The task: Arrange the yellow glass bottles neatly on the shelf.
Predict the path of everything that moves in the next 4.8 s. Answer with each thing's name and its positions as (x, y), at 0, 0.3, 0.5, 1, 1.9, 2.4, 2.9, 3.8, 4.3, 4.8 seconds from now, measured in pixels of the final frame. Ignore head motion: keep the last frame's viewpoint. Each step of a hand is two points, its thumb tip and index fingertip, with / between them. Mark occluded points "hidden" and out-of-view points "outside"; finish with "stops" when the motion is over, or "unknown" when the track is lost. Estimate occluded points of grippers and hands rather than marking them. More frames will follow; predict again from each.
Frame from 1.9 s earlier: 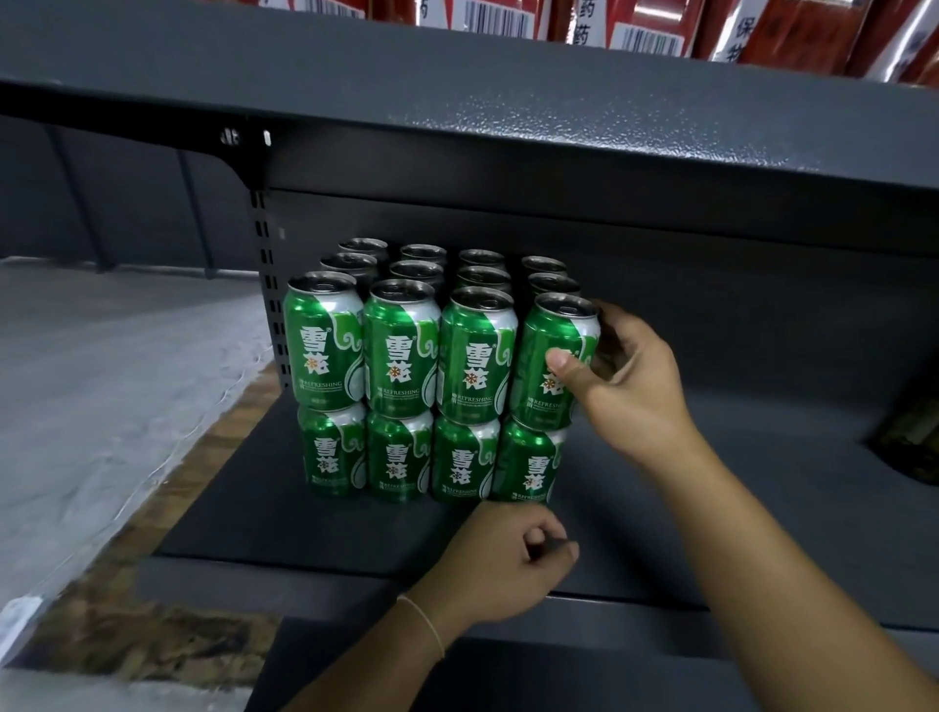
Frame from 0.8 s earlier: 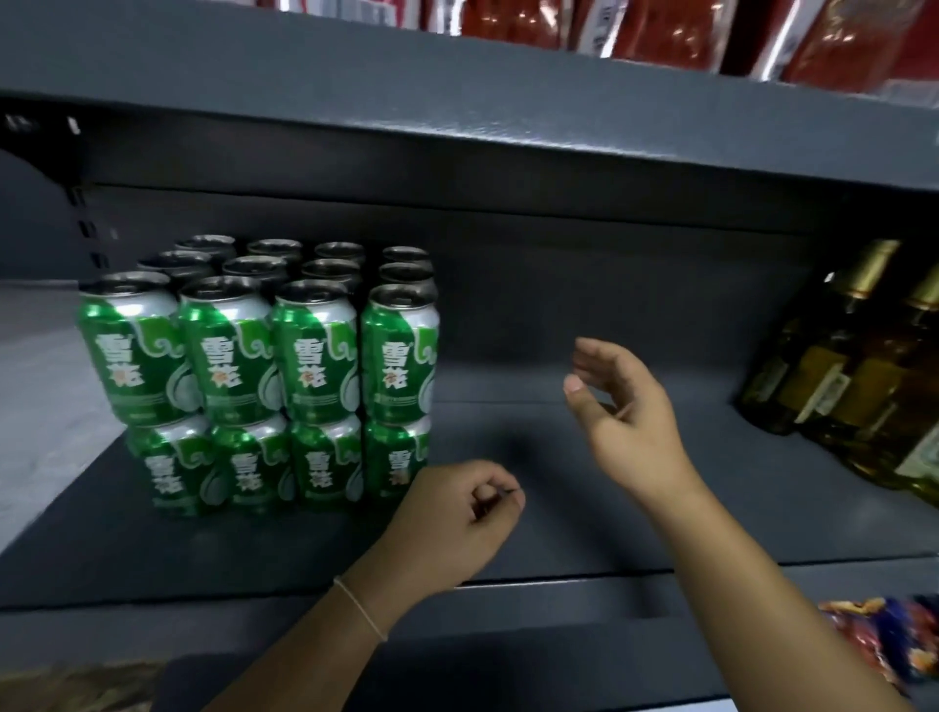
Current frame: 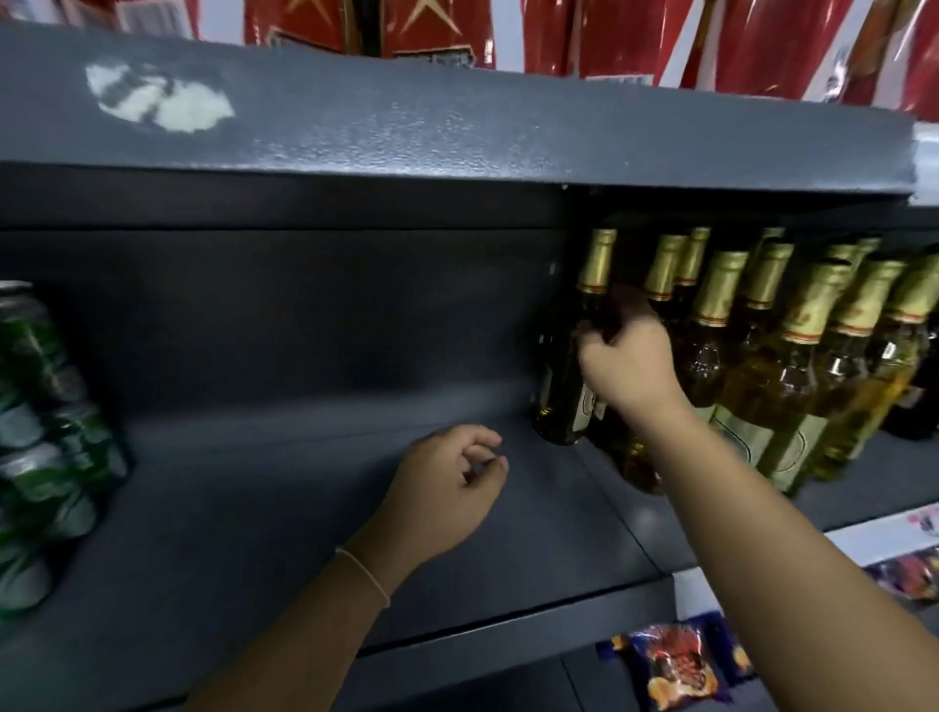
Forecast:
yellow glass beer bottle: (572, 360) (574, 361) (574, 360) (492, 389) (214, 395) (222, 379) (216, 373) (212, 381) stops
left hand: (500, 455)/(500, 440) (506, 438)/(503, 425) (492, 437)/(489, 428) (486, 437)/(456, 395) (251, 458)/(216, 427) (253, 424)/(215, 409) (252, 423)/(213, 410) (399, 418)/(384, 420) (626, 401)/(614, 341) (661, 403)/(632, 351)
right hand: (581, 326)/(596, 298) (572, 295)/(599, 275) (576, 291)/(594, 281) (460, 306)/(493, 301) (125, 309)/(187, 300) (175, 325)/(200, 295) (199, 341)/(205, 316) (499, 359)/(503, 340) (704, 322)/(730, 307) (709, 316)/(718, 313)

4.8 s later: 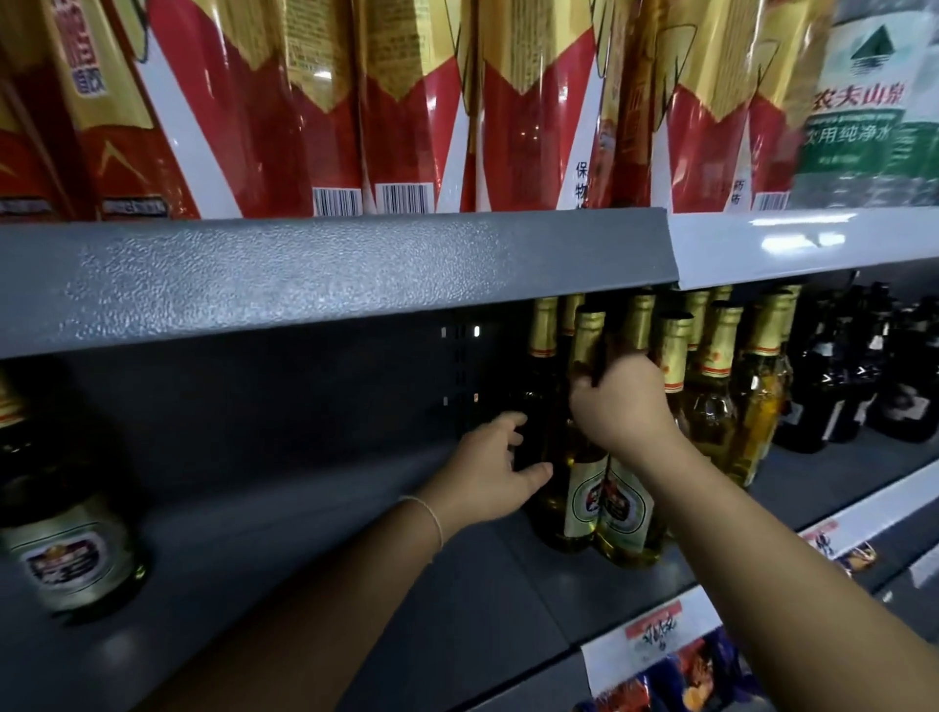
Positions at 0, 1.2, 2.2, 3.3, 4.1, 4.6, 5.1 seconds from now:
yellow glass beer bottle: (572, 445) (250, 534) outside (21, 555) (8, 552) (14, 578) (14, 578)
left hand: (551, 465)/(524, 410) (297, 572)/(269, 513) outside (32, 682)/(10, 609) (20, 682)/(15, 627) (181, 551)/(184, 530) (486, 481)/(473, 411)
right hand: (584, 373)/(594, 367) (200, 466)/(236, 429) outside outside/(31, 495) outside/(30, 493) (236, 475)/(261, 454) (593, 393)/(619, 361)

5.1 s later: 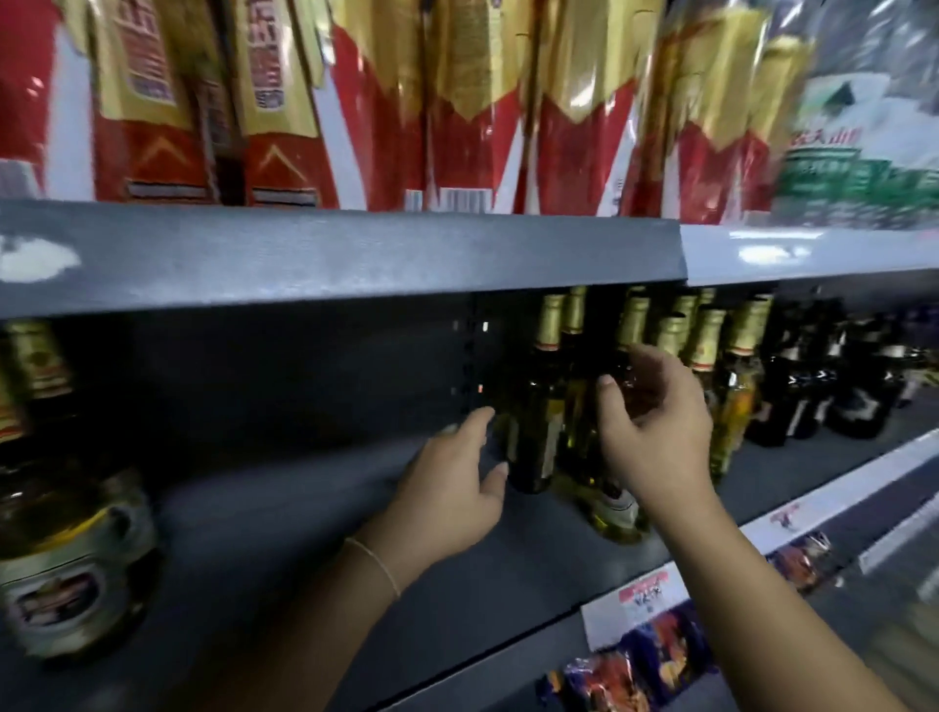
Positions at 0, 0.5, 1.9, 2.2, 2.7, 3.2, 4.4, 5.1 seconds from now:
yellow glass beer bottle: (624, 477) (643, 438) (45, 606) outside (43, 593) (51, 582) outside outside
left hand: (509, 453)/(496, 393) (578, 464)/(571, 407) outside/(106, 614) outside outside outside/(18, 683) outside (510, 435)/(514, 384)
right hand: (603, 377)/(625, 351) (630, 367)/(665, 354) (7, 505)/outside outside outside/(94, 650) outside/(100, 645) (198, 609)/(205, 570) (546, 416)/(550, 387)

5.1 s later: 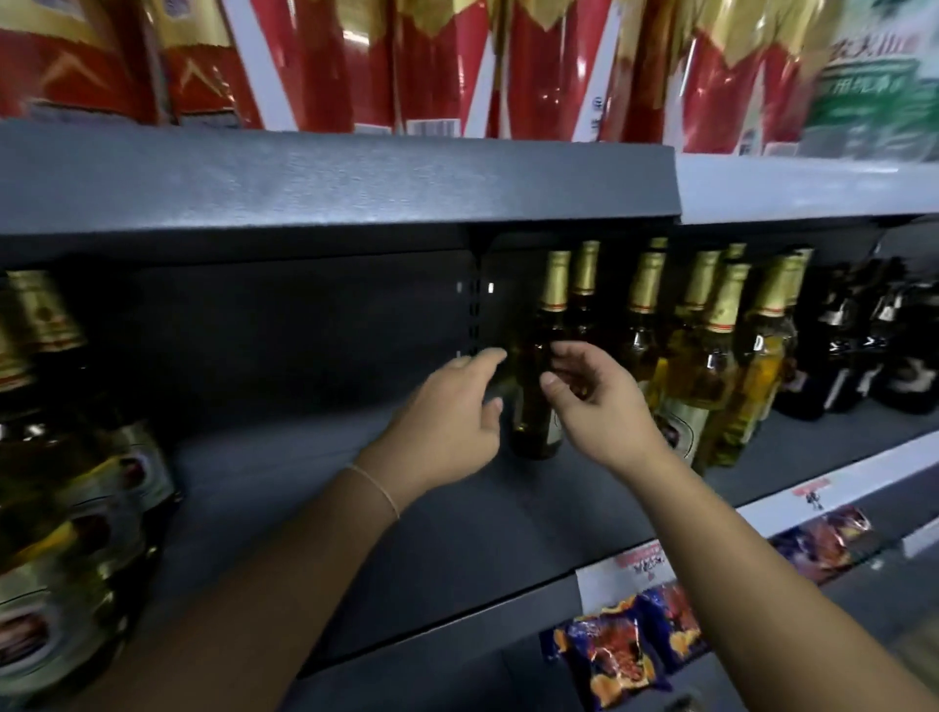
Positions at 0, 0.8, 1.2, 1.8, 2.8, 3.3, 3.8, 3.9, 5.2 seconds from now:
yellow glass beer bottle: (540, 367) (530, 377) (452, 399) (289, 432) (214, 406) (213, 399) (217, 399) (217, 398) (215, 407)
left hand: (500, 396)/(507, 343) (523, 424)/(499, 391) (489, 452)/(450, 413) (328, 483)/(296, 441) (248, 522)/(200, 469) (246, 517)/(222, 457) (223, 532)/(205, 471) (220, 533)/(215, 467) (305, 469)/(302, 435)
right hand: (542, 378)/(548, 349) (499, 360)/(531, 347) (410, 396)/(458, 374) (270, 453)/(288, 392) (174, 408)/(215, 361) (160, 411)/(218, 361) (233, 477)/(245, 436) (231, 475)/(244, 435) (374, 402)/(382, 387)

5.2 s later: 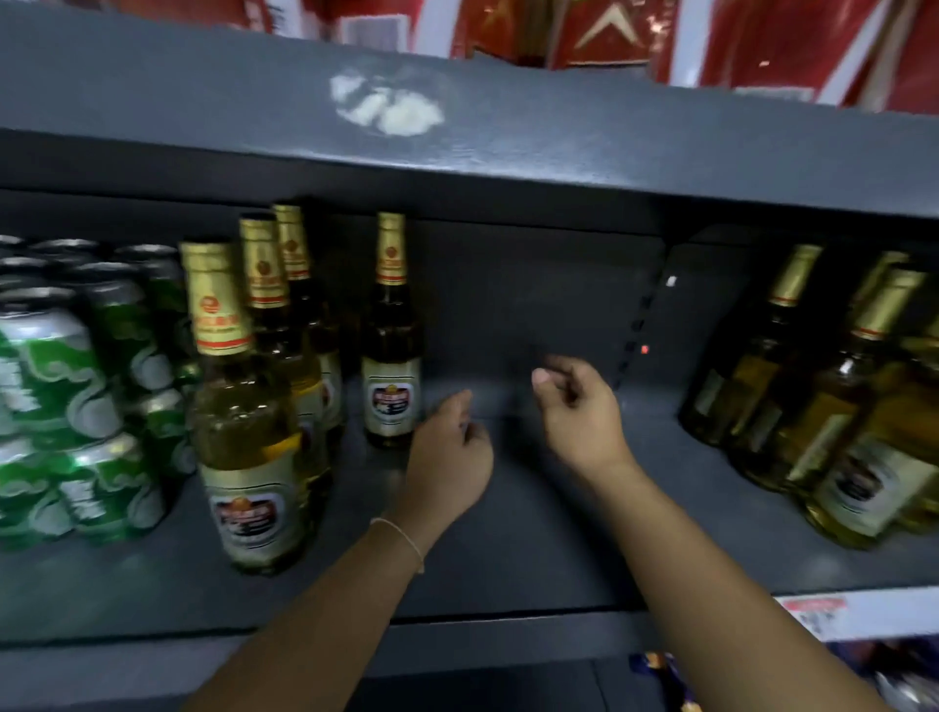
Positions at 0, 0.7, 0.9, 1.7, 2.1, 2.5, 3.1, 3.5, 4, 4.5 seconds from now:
yellow glass beer bottle: (880, 448) (880, 448) (893, 433) (803, 436) (660, 416) (530, 404) (412, 382) (394, 374) stops
left hand: (469, 428)/(466, 395) (817, 392)/(818, 364) (814, 412)/(825, 378) (772, 502)/(738, 425) (664, 500)/(646, 443) (532, 501)/(510, 440) (422, 466)/(400, 419) (415, 457)/(384, 411) (402, 459)/(372, 418) (404, 458)/(370, 419)
right hand: (540, 378)/(545, 364) outside (889, 427)/outside (810, 443)/(865, 391) (658, 429)/(689, 375) (516, 434)/(544, 368) (398, 425)/(419, 354) (378, 397)/(394, 345) (383, 394)/(397, 344) (378, 391)/(388, 346)

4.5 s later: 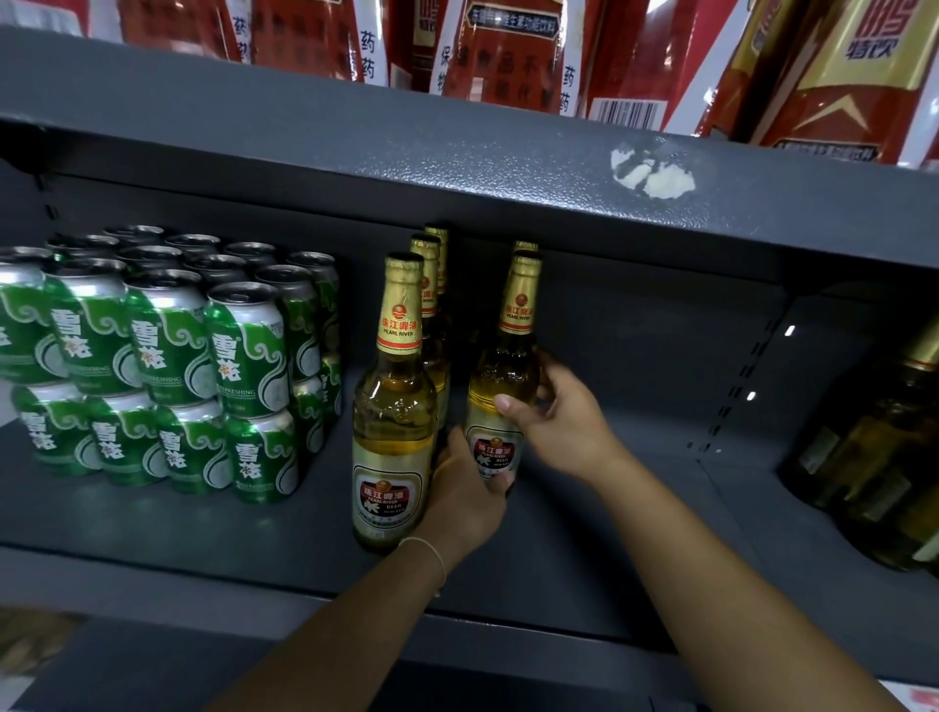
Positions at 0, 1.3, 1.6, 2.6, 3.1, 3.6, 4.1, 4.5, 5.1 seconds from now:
yellow glass beer bottle: outside outside outside (882, 467) (741, 469) (603, 453) (515, 439) stops
left hand: (507, 470)/(477, 428) (817, 457)/(829, 446) (895, 482)/(891, 448) (905, 565)/(861, 498) (757, 569)/(720, 500) (616, 550)/(585, 483) (515, 540)/(496, 492) (503, 536)/(482, 486) (494, 542)/(480, 486)
right hand: (500, 403)/(511, 362) outside outside outside (771, 466)/(757, 418) (606, 466)/(613, 408) (484, 463)/(509, 403) (476, 457)/(503, 399) (472, 449)/(502, 391)

